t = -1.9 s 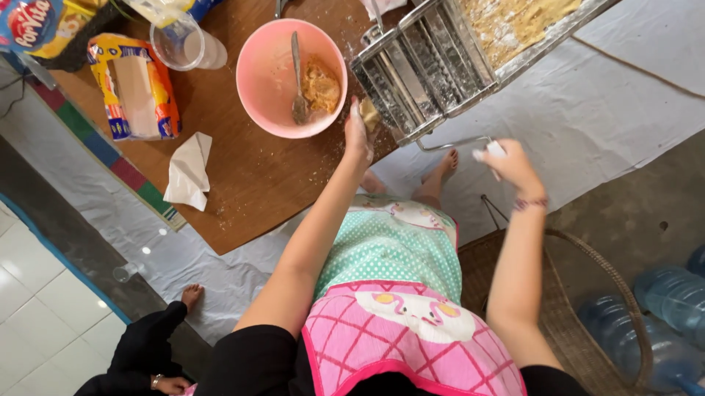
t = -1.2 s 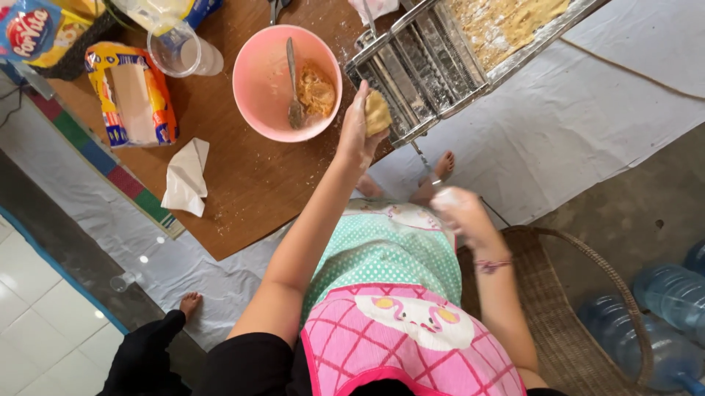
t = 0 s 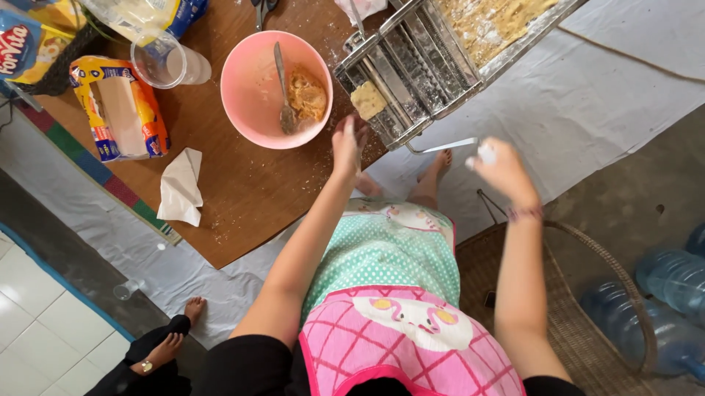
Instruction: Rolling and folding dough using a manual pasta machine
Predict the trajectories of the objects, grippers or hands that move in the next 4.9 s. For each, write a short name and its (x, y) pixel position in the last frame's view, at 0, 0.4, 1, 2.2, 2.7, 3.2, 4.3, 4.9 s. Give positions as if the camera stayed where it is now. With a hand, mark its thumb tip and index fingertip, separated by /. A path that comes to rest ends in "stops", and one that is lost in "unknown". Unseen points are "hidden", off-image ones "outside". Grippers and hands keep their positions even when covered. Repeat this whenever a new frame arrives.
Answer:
pasta machine crank handle with white grip: (458, 144) (397, 184) (416, 160) (389, 178) (446, 143) (421, 181) (451, 146) (426, 161)
long flat dough piece: (368, 100) (375, 94) (356, 118) (369, 87) (354, 103) (360, 94) (347, 121) (415, 189)
left hand: (351, 115)/(356, 116) (376, 97)/(371, 91) (345, 107)/(349, 112) (373, 76)/(371, 83) (338, 104)/(349, 108) (363, 106)/(360, 94) (339, 118)/(343, 114) (434, 169)/(423, 181)
right hand: (464, 165)/(473, 154) (381, 222)/(391, 222) (413, 175)/(415, 174) (379, 209)/(385, 212) (456, 152)/(465, 152) (416, 217)/(429, 223) (465, 161)/(474, 156) (449, 176)/(447, 178)

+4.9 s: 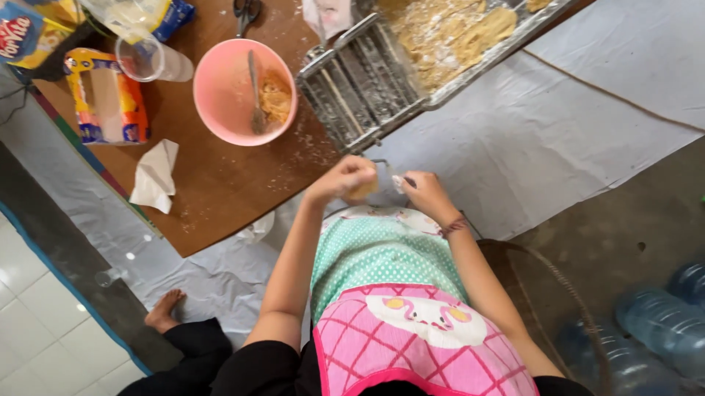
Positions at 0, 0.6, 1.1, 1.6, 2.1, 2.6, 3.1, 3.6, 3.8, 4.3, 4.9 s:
pasta machine crank handle with white grip: (387, 167) (379, 165) (379, 165) (379, 165) (379, 165) (379, 165) (379, 165) (379, 165) (379, 165) (383, 168) (349, 191)
long flat dough piece: (361, 187) (536, 162) (528, 72) (478, 9) (471, 7) (464, 15) stops
flat yellow dough piece: hidden hidden hidden outside outside outside outside (477, 36) (421, 74) (336, 109) (326, 107)
left hand: (377, 169)/(367, 180) (539, 160)/(525, 167) (502, 67)/(493, 80) (458, 17)/(455, 20) (451, 18)/(445, 18) (444, 30)/(435, 27) (492, 22)/(485, 21) (483, 31)/(472, 31) (413, 69)/(408, 71) (337, 109)/(335, 110) (304, 117)/(308, 116)
right hand: (400, 181)/(400, 183) (538, 161)/(539, 157) (552, 72)/(550, 61) outside outside outside outside (482, 18)/(479, 20) (434, 68)/(428, 72) (392, 189)/(394, 187) (348, 233)/(350, 233)

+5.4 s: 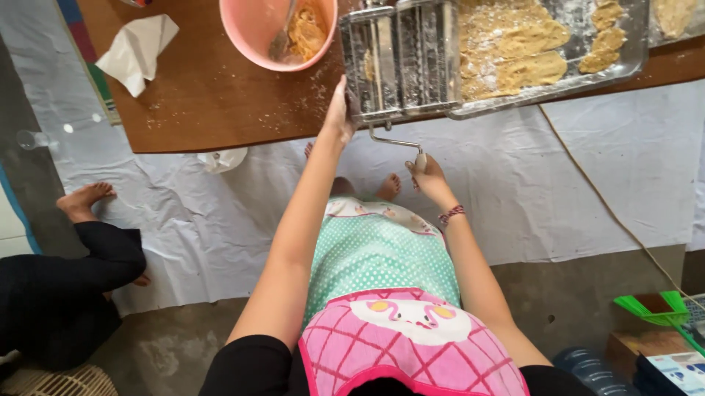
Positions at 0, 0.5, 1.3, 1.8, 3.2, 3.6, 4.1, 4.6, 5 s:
pasta machine crank handle with white grip: (408, 144) (358, 152) (406, 146) (335, 155) (377, 150) (365, 149) (395, 151) (350, 151) (379, 156)
flat yellow dough piece: (369, 65) (378, 71) hidden hidden (342, 42) (344, 43) (351, 52) (368, 54) (332, 58)
left hand: (346, 76)/(353, 90) (361, 80)/(359, 51) (342, 72)/(337, 73) (330, 58)/(332, 69) (330, 17)/(327, 40) (322, 36)/(326, 50) (354, 72)/(352, 53) (337, 58)/(336, 61) (329, 38)/(329, 49)
right hand: (406, 164)/(414, 176) (332, 183)/(339, 186) (412, 162)/(420, 166) (299, 187)/(306, 188) (365, 176)/(379, 188) (357, 157)/(365, 157) (389, 178)/(398, 185) (328, 172)/(338, 166) (363, 183)/(371, 189)

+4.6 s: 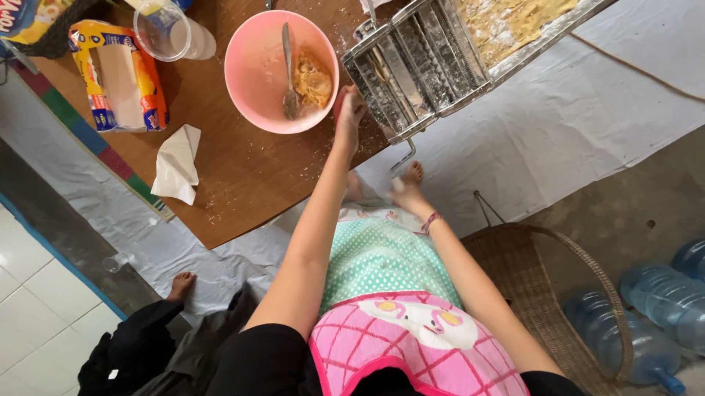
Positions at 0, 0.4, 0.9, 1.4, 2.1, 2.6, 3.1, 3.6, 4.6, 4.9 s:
pasta machine crank handle with white grip: (400, 164) (438, 163) (427, 135) (415, 139) (434, 151) (384, 165) (442, 148) (386, 173) (384, 171) (400, 178)
flat yellow dough piece: (380, 68) (353, 92) (369, 105) (366, 86) (365, 87) (367, 88) (367, 90) (355, 105) (376, 84) (367, 83)
left hand: (358, 91)/(357, 93) (347, 79)/(348, 86) (364, 89)/(360, 98) (360, 72)/(348, 86) (357, 73)/(343, 93) (345, 91)/(347, 108) (373, 99)/(367, 83) (345, 91)/(348, 92) (362, 64)/(370, 72) (354, 61)/(357, 71)
right hand: (389, 193)/(395, 182) (435, 195)/(444, 196) (431, 151)/(436, 147) (416, 158)/(418, 150) (441, 180)/(455, 184) (371, 198)/(381, 193) (450, 179)/(457, 175) (373, 215)/(376, 209) (367, 206)/(377, 211) (396, 213)/(403, 215)

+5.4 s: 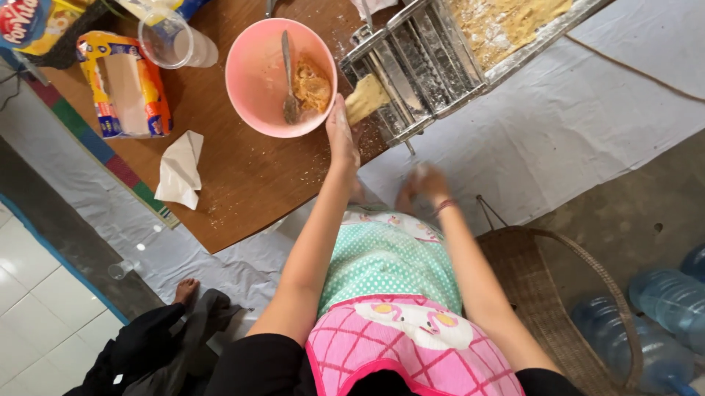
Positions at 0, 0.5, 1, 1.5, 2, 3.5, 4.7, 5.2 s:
pasta machine crank handle with white grip: (415, 161) (432, 179) (402, 172) (456, 157) (442, 150) stops
flat yellow dough piece: (365, 99) (371, 97) (361, 117) (359, 129) (403, 173) (556, 48) outside outside
left hand: (338, 94)/(354, 107) (375, 104)/(360, 85) (358, 108)/(360, 105) (350, 104)/(357, 109) (402, 149)/(418, 150) (557, 44)/(545, 44) outside outside
right hand: (413, 176)/(419, 169) (431, 212)/(438, 207) (387, 202)/(402, 187) (467, 179)/(477, 176) (448, 170)/(457, 154) (602, 25)/(606, 17) outside outside

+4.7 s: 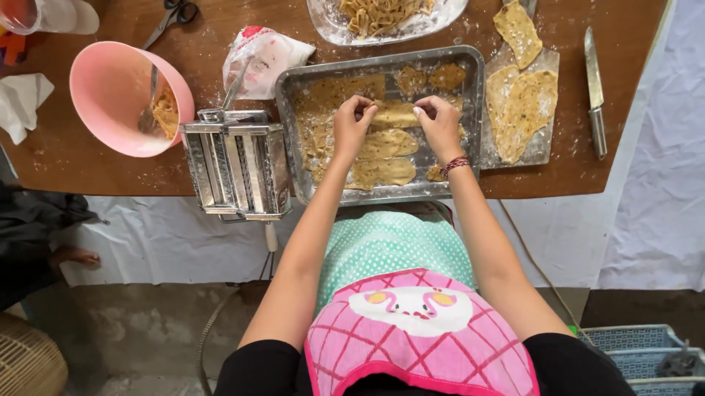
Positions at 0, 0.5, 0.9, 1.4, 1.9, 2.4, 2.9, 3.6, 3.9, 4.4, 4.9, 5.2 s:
pasta machine crank handle with white grip: (270, 231) (270, 231) (270, 231) (270, 231) (270, 231) (270, 231) (252, 221) (254, 206) (243, 199) (172, 244) (255, 220) (195, 238)
small dough piece: (411, 80) (411, 80) (411, 80) (409, 86) (368, 141) (288, 189) (189, 183) (192, 178) (264, 129) (203, 170) (248, 156) (221, 165)
left hand: (377, 107)/(373, 102) (364, 111)/(360, 102) (369, 116)/(355, 111) (367, 123)/(354, 113) (365, 142)/(368, 148) (279, 189)/(278, 189) (189, 191)/(186, 193) (185, 181)/(181, 183) (179, 177)/(188, 180) (220, 135)/(249, 134) (243, 178)/(246, 149) (223, 144)/(233, 144)
right hand: (414, 109)/(413, 103) (421, 99)/(421, 92) (411, 89)/(422, 75) (412, 85)/(415, 85) (370, 142)/(370, 137) (304, 189)/(298, 193) (258, 239)/(273, 223) (247, 221)/(266, 211) (241, 211)/(244, 216) (155, 273)/(174, 249) (257, 223)/(268, 226) (166, 263)/(179, 264)

